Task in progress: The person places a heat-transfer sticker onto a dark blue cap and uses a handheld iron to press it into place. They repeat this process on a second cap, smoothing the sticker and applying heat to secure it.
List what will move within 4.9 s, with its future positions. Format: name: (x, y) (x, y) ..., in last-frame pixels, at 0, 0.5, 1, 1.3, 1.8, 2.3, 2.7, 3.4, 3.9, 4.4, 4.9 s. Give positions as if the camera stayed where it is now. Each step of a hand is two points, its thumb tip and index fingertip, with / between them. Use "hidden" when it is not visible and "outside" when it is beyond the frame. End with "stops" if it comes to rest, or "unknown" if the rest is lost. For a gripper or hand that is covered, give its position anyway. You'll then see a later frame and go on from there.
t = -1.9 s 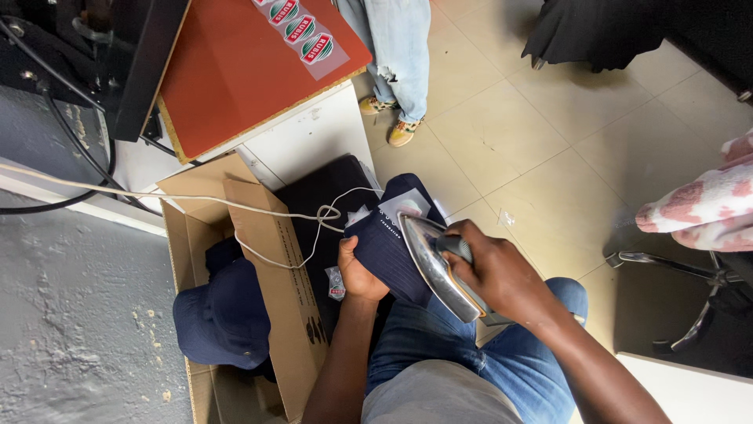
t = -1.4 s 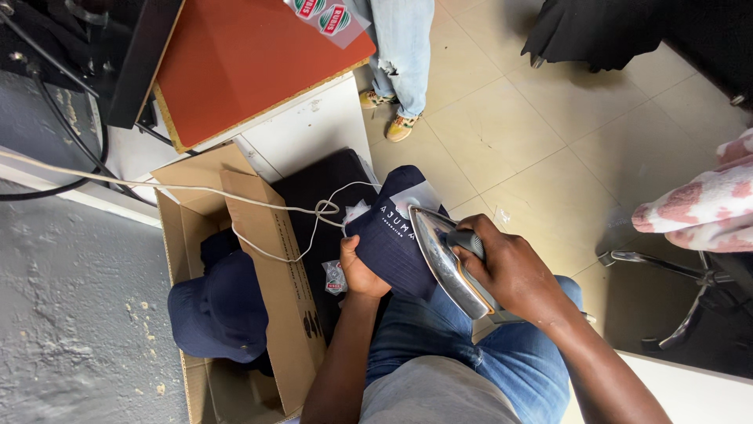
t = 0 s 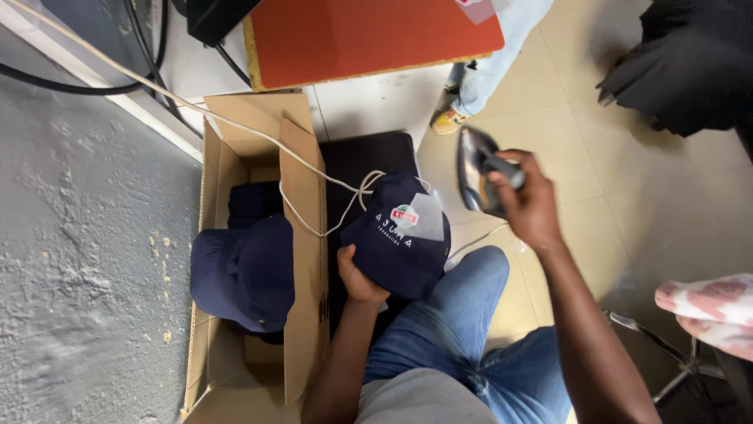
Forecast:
handheld electric iron: (485, 174) (382, 140) (385, 146) stops
dark blue bucket cap: (398, 236) (372, 241) (374, 236) (374, 235) (402, 236) (455, 253) (482, 262) (505, 265) (547, 290) (560, 298) (601, 328)
clear heat-transfer sticker film: (418, 218) (387, 230) (389, 228) (392, 223) (475, 167) (514, 176) (543, 189) (600, 197) (612, 221) (627, 294) (619, 292)
left hand: (350, 242)/(375, 217) (328, 250)/(348, 233) (330, 245)/(348, 230) (334, 247)/(349, 229) (385, 282)/(387, 262) (468, 315)/(477, 294) (493, 331)/(503, 317) (486, 318)/(509, 298) (540, 349)/(557, 345) (520, 334)/(543, 318) (560, 326)/(580, 305)
right hand: (490, 175)/(498, 156) (384, 146)/(390, 126) (382, 165)/(399, 140) (420, 160)/(406, 171) (493, 186)/(487, 179) (548, 215)/(539, 205) (607, 245)/(594, 225) (669, 262)/(658, 226) (648, 283)/(674, 255) (692, 371)/(678, 322) (632, 388)/(681, 339)

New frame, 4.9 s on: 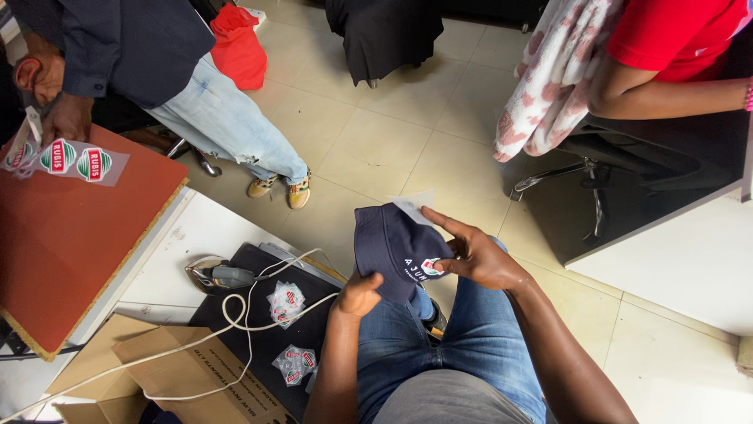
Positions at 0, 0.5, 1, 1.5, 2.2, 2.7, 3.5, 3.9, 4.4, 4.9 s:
dark blue bucket cap: (398, 250) (412, 272) (484, 280) (666, 423) outside outside outside outside outside outside
clear heat-transfer sticker film: (414, 207) (459, 197) hidden hidden (573, 354) stops
left hand: (384, 274)/(391, 244) (383, 246)/(391, 236) (460, 234)/(477, 235) (589, 331)/(606, 321) (607, 409)/(611, 407) (603, 402)/(606, 401) (597, 413)/(601, 413) (597, 410)/(602, 411) (552, 355)/(562, 354) (391, 280)/(390, 262)
right hand: (437, 267)/(426, 210) (466, 250)/(472, 199) (550, 284)/(550, 269) outside outside outside outside outside outside (422, 295)/(427, 262)

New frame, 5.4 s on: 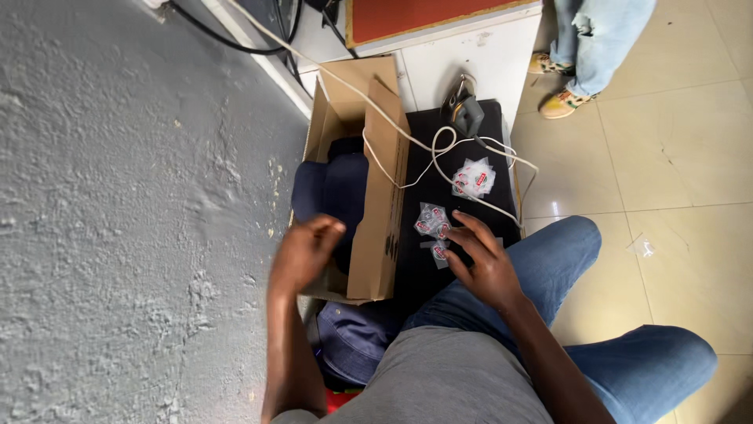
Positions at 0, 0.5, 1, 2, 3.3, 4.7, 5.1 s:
dark blue bucket cap: (329, 198) (329, 197) (419, 205) (358, 222) (443, 224) (498, 229) (501, 223)
left hand: (345, 225)/(342, 230) (310, 207)/(313, 225) (391, 252)/(385, 224) (375, 263)/(371, 250) (432, 268)/(435, 240) (471, 210)/(474, 209) (475, 216)/(476, 207)
right hand: (446, 249)/(445, 231) (419, 254)/(416, 235) (445, 219)/(450, 198) (444, 228)/(454, 231) (474, 186)/(477, 205) (537, 228)/(535, 209) (514, 256)/(516, 226)

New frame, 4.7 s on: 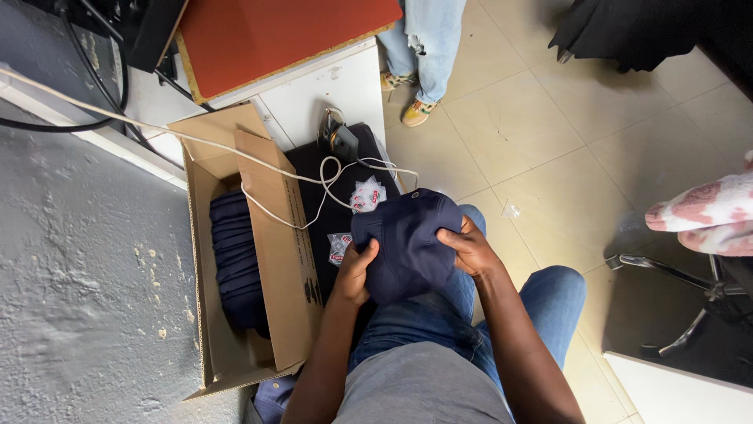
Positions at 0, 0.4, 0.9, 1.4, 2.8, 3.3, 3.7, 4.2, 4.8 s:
dark blue bucket cap: (407, 245) (408, 238) (406, 257) (423, 264) (292, 221) (319, 216) (360, 215) (367, 219) (371, 240)
heat-transfer logo sticker: hidden hidden hidden hidden (364, 257) (384, 232) (371, 208) (386, 223) (387, 235)
left hand: (378, 237)/(381, 234) (383, 241)/(381, 231) (363, 267)/(380, 245) (363, 280)/(398, 261) (270, 261)/(265, 230) (296, 256)/(296, 219) (354, 258)/(352, 235) (349, 236)/(359, 220) (352, 224)/(367, 221)
right hand: (437, 233)/(430, 217) (428, 263)/(421, 237) (443, 263)/(433, 240) (448, 242)/(437, 234) (361, 254)/(370, 245) (383, 221)/(381, 222) (379, 195)/(375, 200) (394, 213)/(396, 214) (394, 227)/(386, 221)

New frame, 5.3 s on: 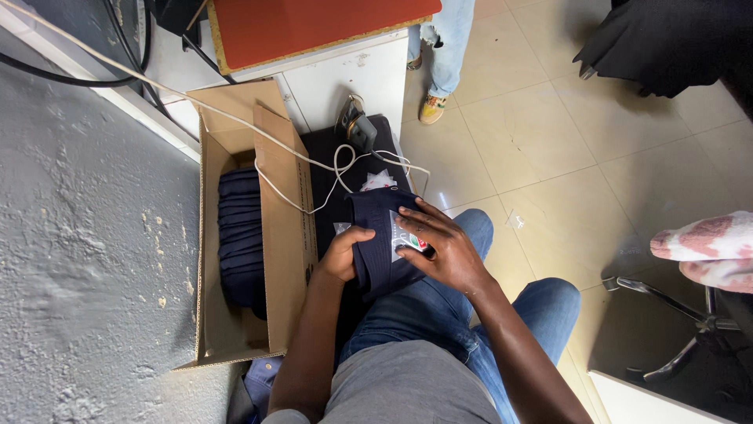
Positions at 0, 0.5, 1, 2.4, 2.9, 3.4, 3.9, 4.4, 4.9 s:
handheld electric iron: (358, 128) (358, 128) (358, 128) (358, 128) (358, 128) (358, 128) (357, 125) (385, 86) (387, 195)
dark blue bucket cap: (384, 241) (387, 249) (388, 250) (392, 257) (392, 256) (385, 253) (369, 241) (363, 228) (340, 207)
heat-transfer logo sticker: (407, 237) (412, 242) (411, 243) (410, 244) (411, 244) (402, 240) (384, 232) (375, 217) (350, 191)
left hand: (371, 231)/(385, 225) (372, 228)/(384, 227) (371, 226)/(385, 225) (374, 229)/(385, 230) (374, 228)/(388, 231) (353, 229)/(367, 227) (334, 234)/(342, 232) (326, 223)/(334, 221) (316, 195)/(328, 190)
right hand: (397, 250)/(393, 221) (401, 262)/(394, 221) (400, 264)/(393, 221) (402, 274)/(390, 223) (408, 280)/(397, 218) (425, 160)/(418, 151) (356, 139)/(367, 126) (389, 82)/(405, 85) (391, 190)/(398, 167)

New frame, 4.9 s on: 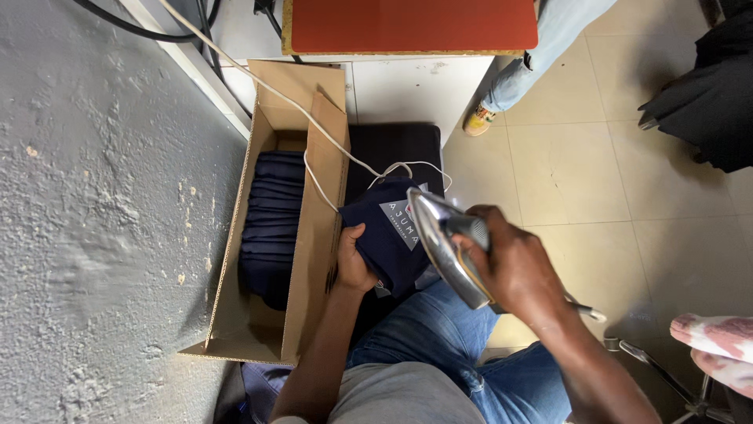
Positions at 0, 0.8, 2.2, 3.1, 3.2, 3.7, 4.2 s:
handheld electric iron: (453, 247) (444, 268) (453, 274) (462, 278) (461, 277) (464, 277) (468, 281)
dark blue bucket cap: (388, 233) (398, 237) (407, 238) (411, 240) (411, 240) (416, 246) (419, 247)
heat-transfer logo sticker: (402, 219) (421, 224) (434, 228) (441, 231) (441, 230) (445, 229) (449, 232)
left hand: (367, 216)/(379, 211) (382, 231)/(400, 218) (395, 238)/(412, 230) (401, 240)/(416, 233) (400, 237)/(413, 230) (399, 236)/(418, 224) (403, 239)/(424, 229)
right hand: (456, 241)/(468, 216) (445, 262)/(458, 247) (454, 265)/(467, 253) (461, 269)/(477, 260) (461, 269)/(476, 258) (465, 269)/(483, 261) (467, 272)/(487, 264)

